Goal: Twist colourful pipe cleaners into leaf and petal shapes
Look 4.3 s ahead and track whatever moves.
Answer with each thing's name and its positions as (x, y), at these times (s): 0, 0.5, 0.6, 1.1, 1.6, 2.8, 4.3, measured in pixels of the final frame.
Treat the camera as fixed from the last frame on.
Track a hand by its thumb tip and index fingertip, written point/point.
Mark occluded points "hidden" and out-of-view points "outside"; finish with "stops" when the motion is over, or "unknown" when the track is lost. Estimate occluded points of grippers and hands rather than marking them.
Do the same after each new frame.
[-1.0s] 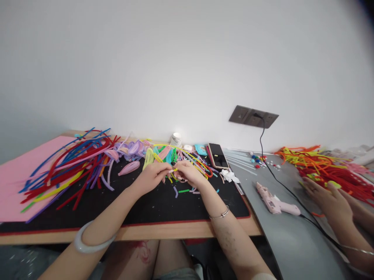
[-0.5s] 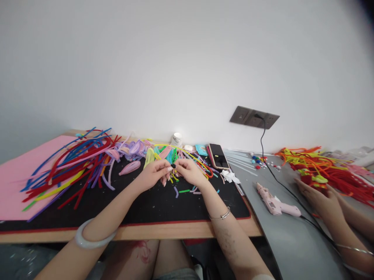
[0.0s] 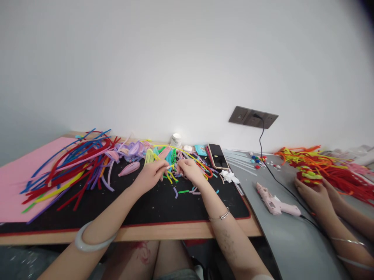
right hand: (177, 160)/(178, 172) (172, 167)/(177, 172) (172, 167)/(178, 171) (174, 163)/(177, 169) (172, 168)/(177, 174) (172, 165)/(176, 171) (174, 168)/(175, 172)

